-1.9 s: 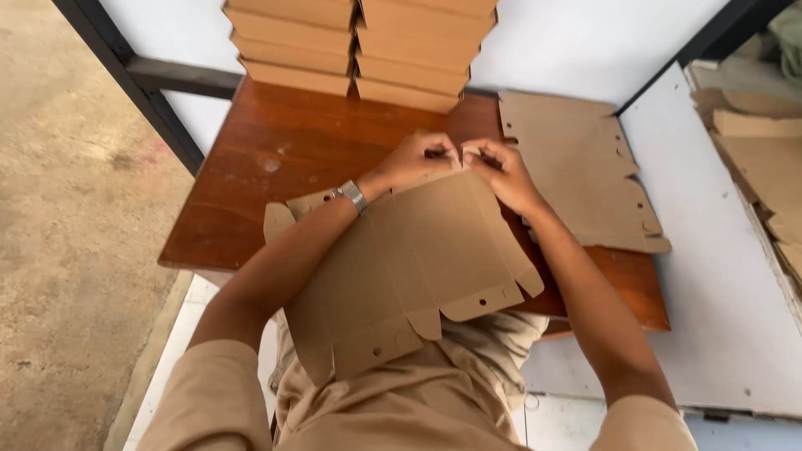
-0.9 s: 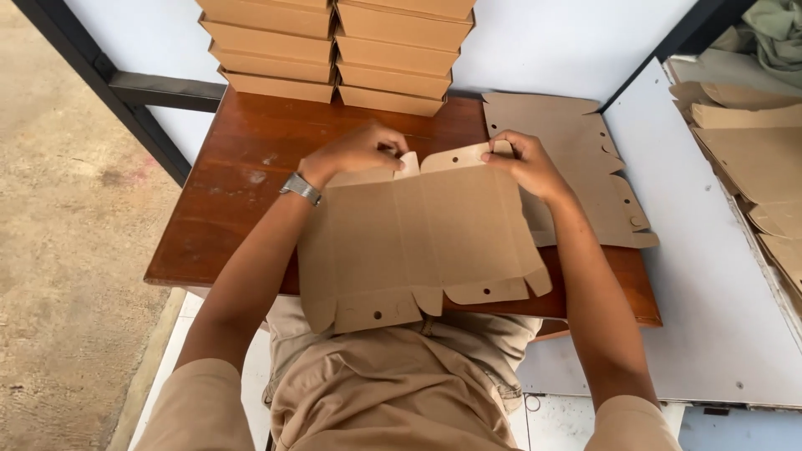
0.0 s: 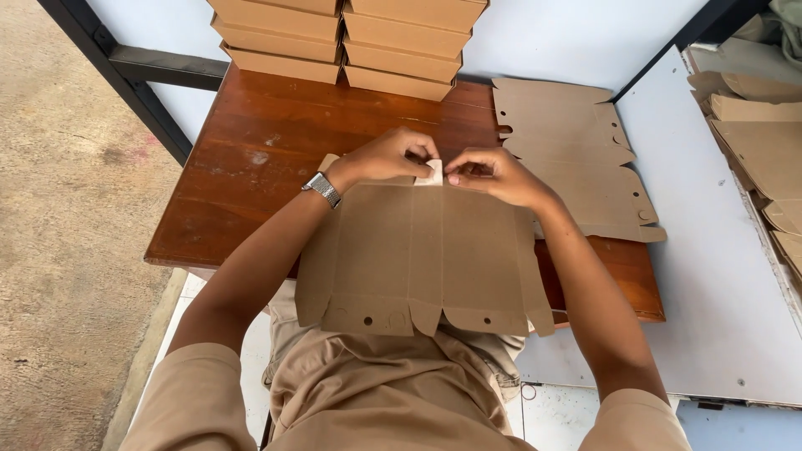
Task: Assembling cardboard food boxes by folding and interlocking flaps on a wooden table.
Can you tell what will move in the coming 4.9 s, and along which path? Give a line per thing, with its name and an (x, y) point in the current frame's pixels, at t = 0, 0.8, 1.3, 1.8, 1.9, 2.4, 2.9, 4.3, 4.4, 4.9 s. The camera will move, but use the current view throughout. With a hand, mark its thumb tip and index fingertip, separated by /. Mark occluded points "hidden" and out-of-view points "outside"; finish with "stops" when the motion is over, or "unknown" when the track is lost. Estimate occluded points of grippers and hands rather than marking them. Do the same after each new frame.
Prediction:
flat die-cut brown cardboard box blank: (427, 246) (435, 232) (435, 231) (442, 231) (442, 231) (448, 231) (450, 232) (441, 236) (441, 236) (452, 218)
left hand: (432, 178)/(442, 165) (441, 161)/(441, 159) (443, 159)/(448, 150) (455, 157)/(441, 153) (452, 158)/(442, 153) (425, 150)/(429, 142) (423, 148)/(433, 138) (420, 149)/(433, 139) (425, 139)/(433, 138) (394, 137)/(396, 115)
right hand: (450, 185)/(444, 178) (449, 163)/(450, 168) (455, 156)/(452, 163) (458, 156)/(458, 164) (456, 157)/(455, 165) (461, 152)/(458, 162) (456, 159)/(464, 168) (444, 165)/(452, 173) (444, 165)/(453, 173) (472, 148)/(477, 156)

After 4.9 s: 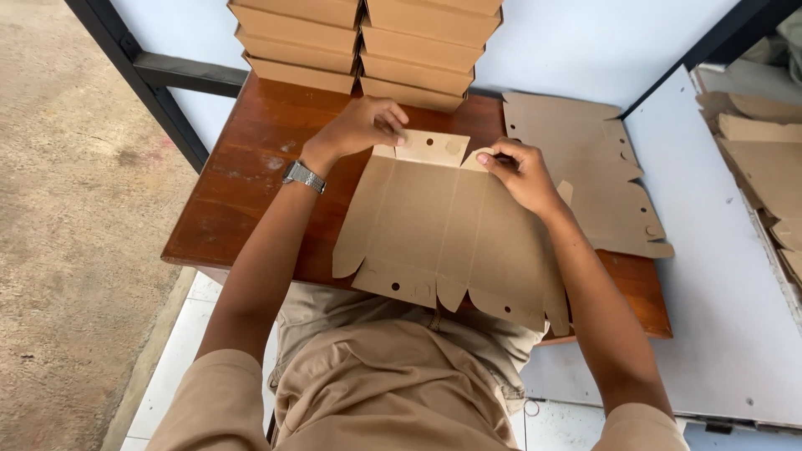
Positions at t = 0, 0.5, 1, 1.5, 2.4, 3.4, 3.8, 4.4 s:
flat die-cut brown cardboard box blank: (461, 227) (465, 229) (461, 232) (464, 226) (471, 215) (469, 231) (485, 214) (460, 234)
left hand: (407, 146)/(409, 126) (413, 149)/(416, 133) (413, 130)/(412, 131) (413, 114)/(422, 112) (398, 93)/(419, 103) (395, 117)/(427, 121) (387, 133)/(336, 156) (439, 134)/(440, 103)
right hand: (482, 158)/(487, 166) (482, 158)/(488, 169) (475, 160)/(488, 175) (489, 153)/(493, 165) (509, 142)/(514, 156) (549, 143)/(551, 146) (545, 150)/(566, 129) (519, 143)/(542, 120)

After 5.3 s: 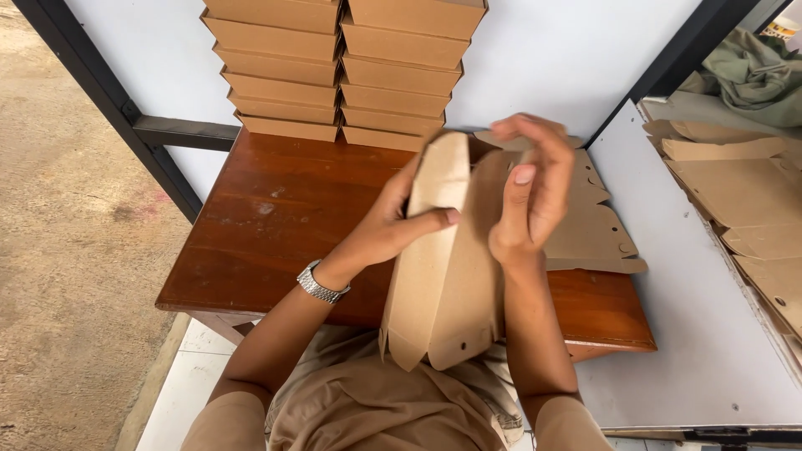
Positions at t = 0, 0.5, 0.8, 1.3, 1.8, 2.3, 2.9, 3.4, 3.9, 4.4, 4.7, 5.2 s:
flat die-cut brown cardboard box blank: (451, 248) (427, 241) (464, 234) (538, 197) (401, 169) (423, 180) (419, 243) (422, 228) (442, 247) (410, 291) (417, 292) (429, 298)
left hand: (458, 215)/(460, 137) (389, 206)/(373, 120) (395, 179)/(335, 107) (478, 360)/(506, 245) (561, 169)/(601, 179) outside/(326, 31) (261, 136)/(288, 118) (260, 130)/(271, 114) (273, 167)/(302, 161) (404, 220)/(401, 188) (446, 225)/(440, 217) (399, 233)/(403, 233)
right hand: (528, 165)/(519, 120) (534, 201)/(523, 193) (593, 208)/(570, 209) (620, 123)/(606, 109) (590, 158)/(570, 97) (531, 232)/(558, 148) (611, 222)/(611, 210) (616, 220)/(616, 207) (559, 246)/(560, 233) (518, 265)/(532, 226) (543, 252)/(543, 212) (577, 232)/(574, 238)

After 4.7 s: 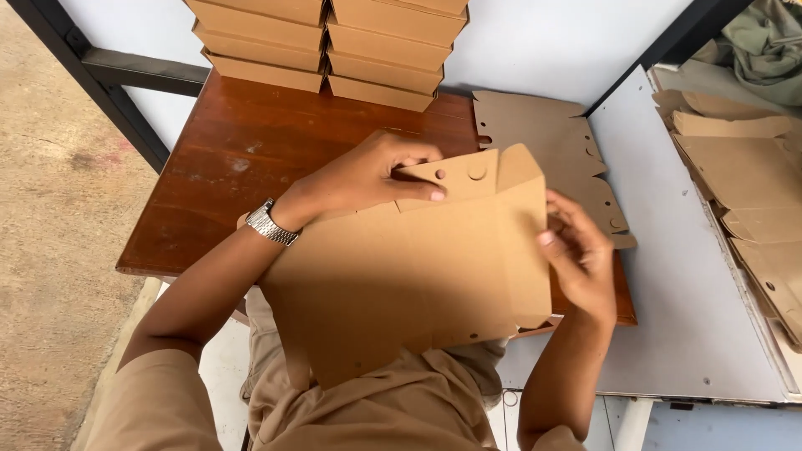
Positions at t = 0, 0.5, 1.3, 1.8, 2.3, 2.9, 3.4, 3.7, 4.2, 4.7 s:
flat die-cut brown cardboard box blank: (407, 267) (420, 275) (494, 144) (427, 94) (387, 169) (388, 175) (390, 177) (374, 178) (353, 175) (349, 175)
left hand: (446, 201)/(440, 191) (395, 209)/(398, 209) (349, 68)/(353, 36) (320, 66)/(309, 32) (270, 48)/(265, 38) (354, 135)/(345, 114) (395, 190)/(392, 148) (350, 179)/(362, 146) (380, 176)/(396, 149) (398, 171)/(412, 146)
right hand: (544, 232)/(548, 189) (583, 214)/(579, 219) (687, 88)/(669, 113) (575, 108)/(574, 99) (513, 148)/(512, 139) (494, 159)/(506, 148) (472, 149)/(475, 140) (441, 180)/(438, 163) (423, 195)/(421, 177) (434, 189)/(432, 179)

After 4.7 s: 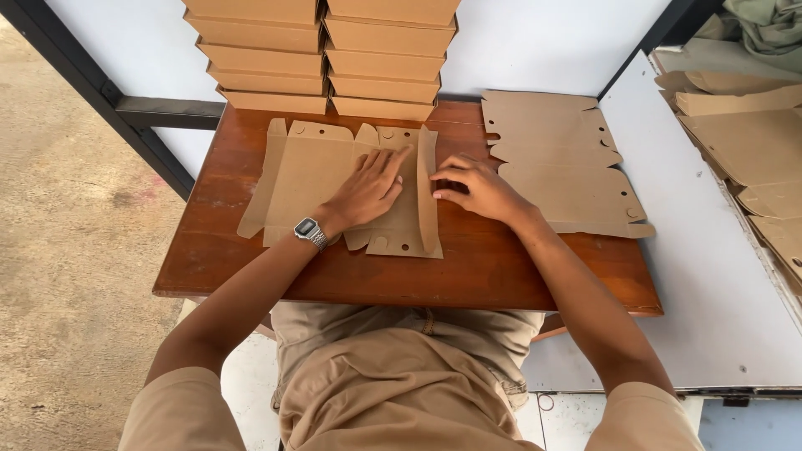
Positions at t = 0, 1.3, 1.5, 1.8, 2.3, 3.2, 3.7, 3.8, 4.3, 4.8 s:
left hand: (401, 180)/(412, 155) (421, 206)/(423, 181) stops
right hand: (437, 194)/(434, 184) (441, 166)/(442, 166) (441, 160)/(442, 161) (444, 159)/(442, 158) (440, 182)/(437, 179) (437, 206)/(435, 204) (432, 228)/(436, 227) (432, 234)/(437, 233) (435, 246)/(439, 244) (437, 247)/(439, 243)

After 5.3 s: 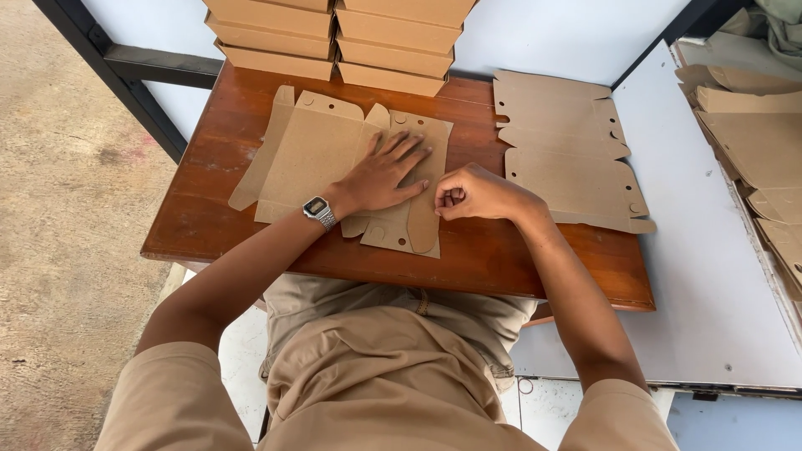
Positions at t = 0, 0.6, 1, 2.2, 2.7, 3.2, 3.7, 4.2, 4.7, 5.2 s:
right hand: (440, 217)/(441, 216) (442, 181)/(445, 179) (443, 149)/(448, 148) (443, 190)/(443, 191) (438, 219)/(444, 219) (438, 227)/(444, 224) (441, 221)/(444, 220) (437, 194)/(441, 194) (440, 162)/(446, 159) (446, 142)/(449, 144)

